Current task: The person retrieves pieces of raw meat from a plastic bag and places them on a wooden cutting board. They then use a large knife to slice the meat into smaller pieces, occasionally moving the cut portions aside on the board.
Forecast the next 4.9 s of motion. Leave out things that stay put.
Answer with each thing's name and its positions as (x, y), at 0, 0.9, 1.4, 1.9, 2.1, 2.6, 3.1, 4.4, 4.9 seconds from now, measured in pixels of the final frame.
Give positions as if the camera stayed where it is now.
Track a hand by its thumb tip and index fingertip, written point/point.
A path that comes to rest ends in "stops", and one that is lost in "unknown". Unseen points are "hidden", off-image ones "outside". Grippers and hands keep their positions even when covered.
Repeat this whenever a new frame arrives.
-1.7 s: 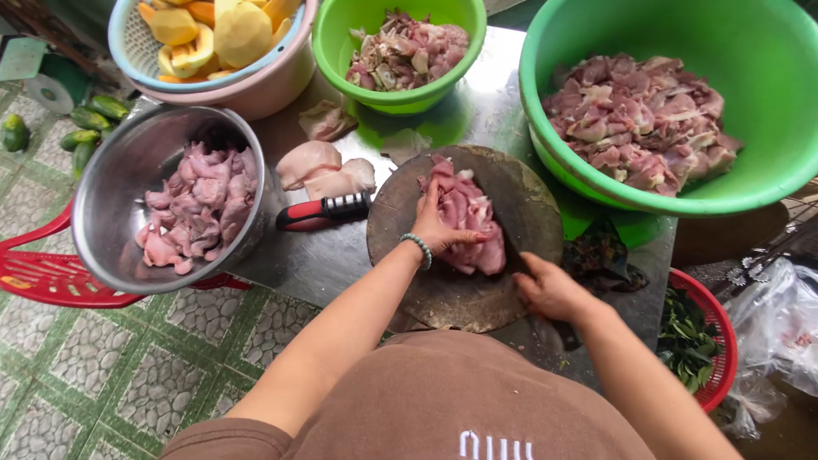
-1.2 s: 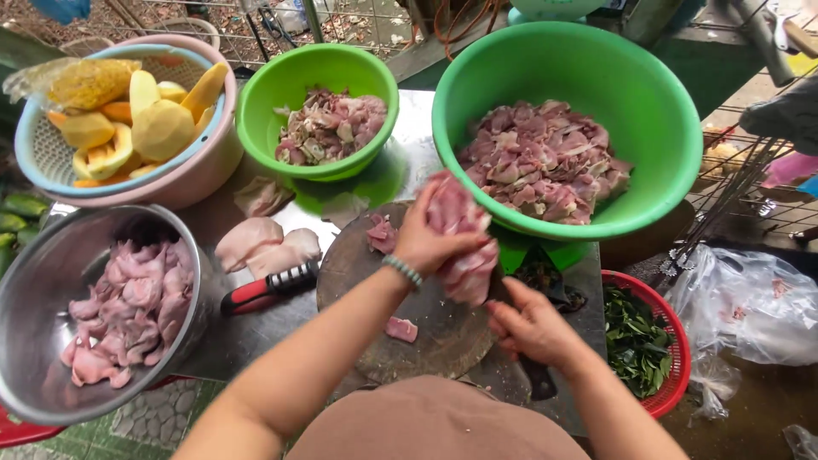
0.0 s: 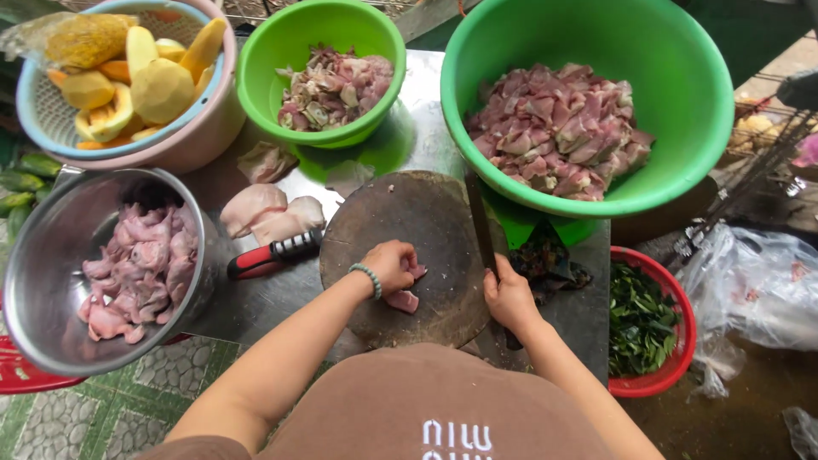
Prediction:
large dark knife: (483, 236) (489, 239) (489, 253) (436, 243) (400, 263) (302, 343) (349, 412) outside outside
small meat scrap: (415, 270) (479, 158) hidden hidden hidden hidden hidden hidden hidden
small meat strip: (403, 302) (494, 148) hidden hidden hidden hidden hidden hidden hidden
left hand: (420, 275)/(410, 270) (524, 148)/(512, 121) (531, 276)/(526, 282) (476, 293)/(479, 278) (333, 353)/(319, 347) outside outside outside outside
right hand: (487, 275)/(488, 257) (494, 286)/(494, 270) (495, 298)/(498, 282) (475, 294)/(475, 279) (438, 303)/(434, 283) (359, 375)/(356, 364) (391, 400)/(379, 391) outside outside

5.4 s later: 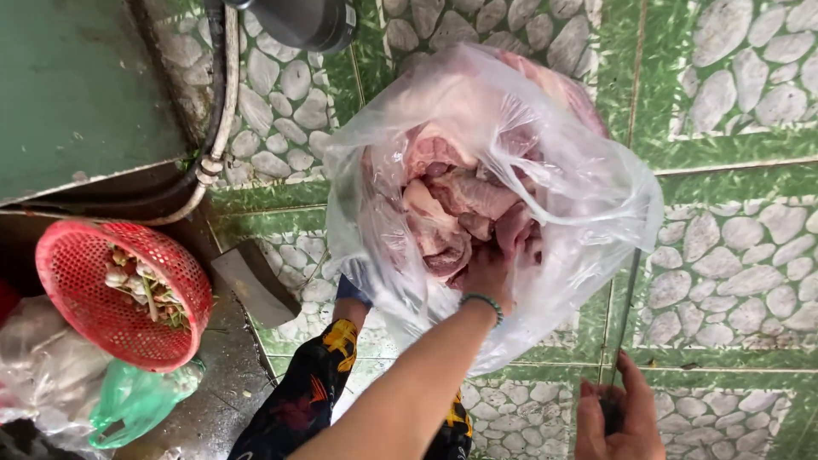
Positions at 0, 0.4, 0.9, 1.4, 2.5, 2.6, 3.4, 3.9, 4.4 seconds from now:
large dark knife: (626, 326) (652, 301) (652, 277) (656, 296) (616, 322) (619, 326) (635, 455) outside outside
clear plastic bag of meat: (492, 204) (517, 177) (535, 166) (535, 185) (507, 209) (509, 211) (541, 253) stops
reddish raw meat chunk: hidden hidden hidden hidden (520, 252) (518, 252) (474, 335) outside outside
left hand: (509, 286)/(506, 254) (524, 283)/(504, 258) (557, 261)/(561, 228) (561, 263)/(568, 246) (562, 267)/(533, 226) (554, 268)/(530, 231) (458, 360)/(466, 325) outside outside
right hand: (587, 394)/(621, 362) (623, 368)/(655, 338) (608, 350)/(644, 318) (606, 370)/(645, 347) (565, 394)/(606, 368) (566, 397)/(605, 368) outside unknown

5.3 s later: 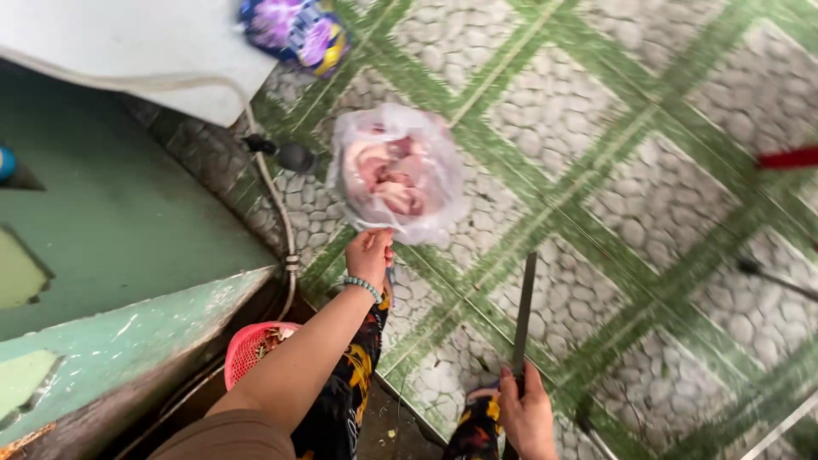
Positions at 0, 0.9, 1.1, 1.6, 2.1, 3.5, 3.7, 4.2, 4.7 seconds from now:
large dark knife: (523, 326) (525, 224) (513, 229) (489, 240) (455, 105) (452, 122) (455, 115) (478, 157) (560, 238)
clear plastic bag of meat: (396, 172) (456, 180) (425, 160) (404, 173) (422, 138) (413, 160) (415, 159) (425, 186) (502, 163)
long fatty meat chunk: hidden hidden hidden hidden hidden hidden (410, 145) (422, 227) (448, 185)
left hand: (394, 232)/(394, 233) (474, 200)/(474, 196) (482, 170)/(450, 153) (428, 203)/(424, 195) (383, 93)/(388, 70) (417, 157)/(403, 154) (425, 130)/(410, 137) (430, 225)/(429, 224) (444, 203)/(447, 195)
right hand: (506, 372)/(511, 364) (513, 260)/(515, 262) unknown

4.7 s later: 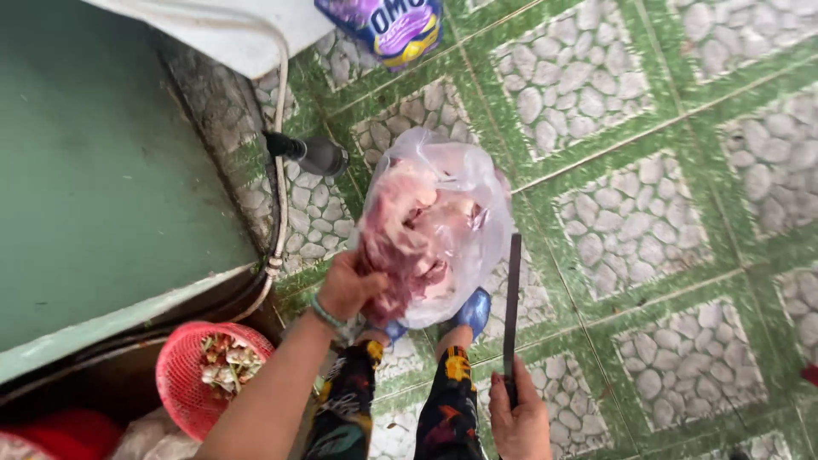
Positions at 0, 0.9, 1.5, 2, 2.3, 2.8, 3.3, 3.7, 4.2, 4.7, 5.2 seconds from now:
large dark knife: (511, 313) outside outside outside outside outside outside outside outside outside outside
long fatty meat chunk: (394, 262) outside outside outside outside outside outside hidden hidden hidden hidden
left hand: (390, 286)/(393, 275) outside outside outside outside outside outside outside outside outside outside
right hand: (493, 386)/(506, 361) outside outside outside outside outside outside outside outside outside outside

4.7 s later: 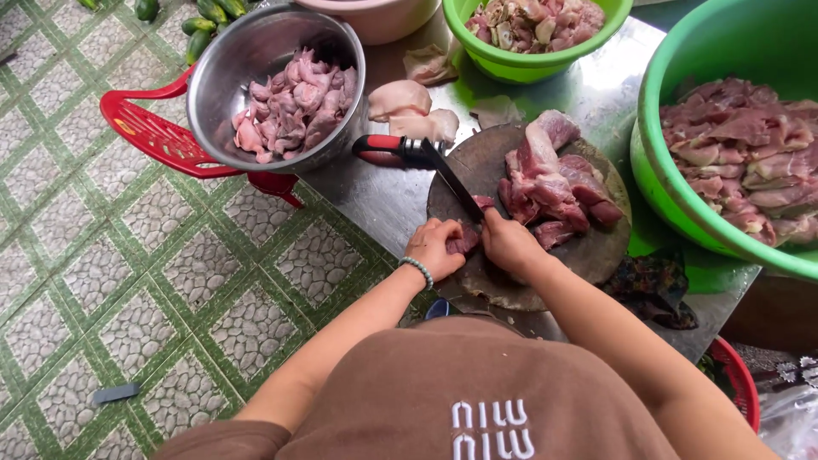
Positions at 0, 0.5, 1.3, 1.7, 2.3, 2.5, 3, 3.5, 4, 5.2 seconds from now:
large dark knife: (454, 185) (447, 193) (488, 245) (472, 195) (468, 199) (483, 257) (481, 253) (473, 238) (458, 205) (595, 219)
dark red meat piece: (468, 227) (469, 234) (474, 223) (471, 230) (469, 231) (472, 226) (470, 228) (466, 230) (470, 226) (507, 210)
left hand: (457, 257)/(458, 237) (462, 254)/(461, 237) (468, 249)/(462, 230) (465, 252)/(465, 234) (460, 251)/(459, 234) (460, 249)/(457, 233) (460, 245)/(454, 230) (451, 245)/(445, 231) (455, 242)/(451, 234) (506, 236)/(506, 205)
right hand: (487, 231)/(491, 225) (487, 250)/(492, 243) (524, 301)/(531, 293) (496, 251)/(503, 247) (495, 254)/(500, 246) (519, 300)/(524, 294) (521, 301)/(524, 294) (510, 289)/(516, 282) (492, 265)/(499, 260) (580, 279)/(582, 279)

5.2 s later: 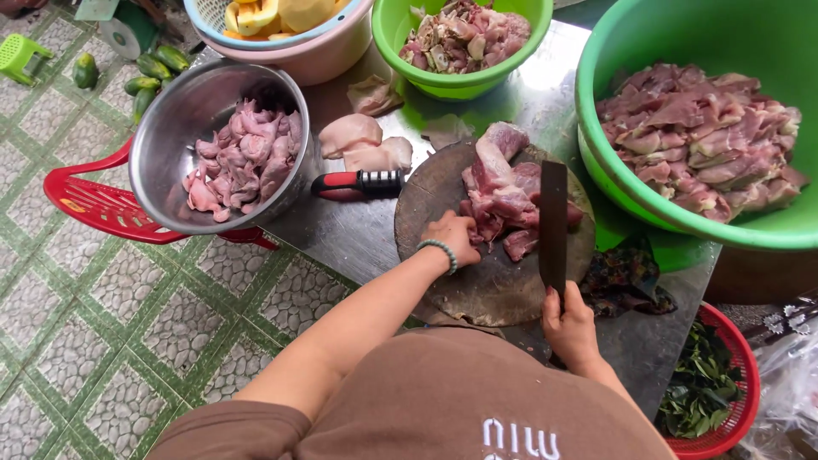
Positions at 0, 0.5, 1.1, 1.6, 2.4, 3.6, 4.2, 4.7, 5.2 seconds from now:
large dark knife: (552, 230) (581, 242) (577, 240) (572, 233) (615, 240) (458, 199) (435, 250) (483, 228) (476, 241)
long fatty meat chunk: (497, 176) (497, 176) (497, 176) (497, 176) (519, 161) (504, 172) stops
dark red meat piece: (476, 227) (446, 79) (468, 22) (468, 22) (468, 22) hidden hidden hidden hidden
tiny red meat bits: hidden (456, 272) (456, 272) (481, 181) hidden hidden hidden hidden hidden
small pale fatty meat piece: hidden hidden hidden hidden (491, 210) (450, 261) (445, 252) (441, 234) (429, 247)
left hand: (474, 257)/(469, 227) (447, 49)/(461, 39) (482, 194)/(492, 180) (486, 195)/(489, 195) (497, 192)/(500, 191) (448, 251)/(448, 247) (455, 275)/(446, 270) (437, 237)/(430, 219) (420, 248)/(407, 248)
right hand: (548, 291)/(551, 290) (569, 298)/(572, 295) (561, 294)/(566, 295) (555, 291)/(556, 294) (590, 303)/(588, 306) (485, 241)/(489, 234) (478, 293)/(480, 282) (514, 276)/(522, 271) (510, 291)/(520, 290)

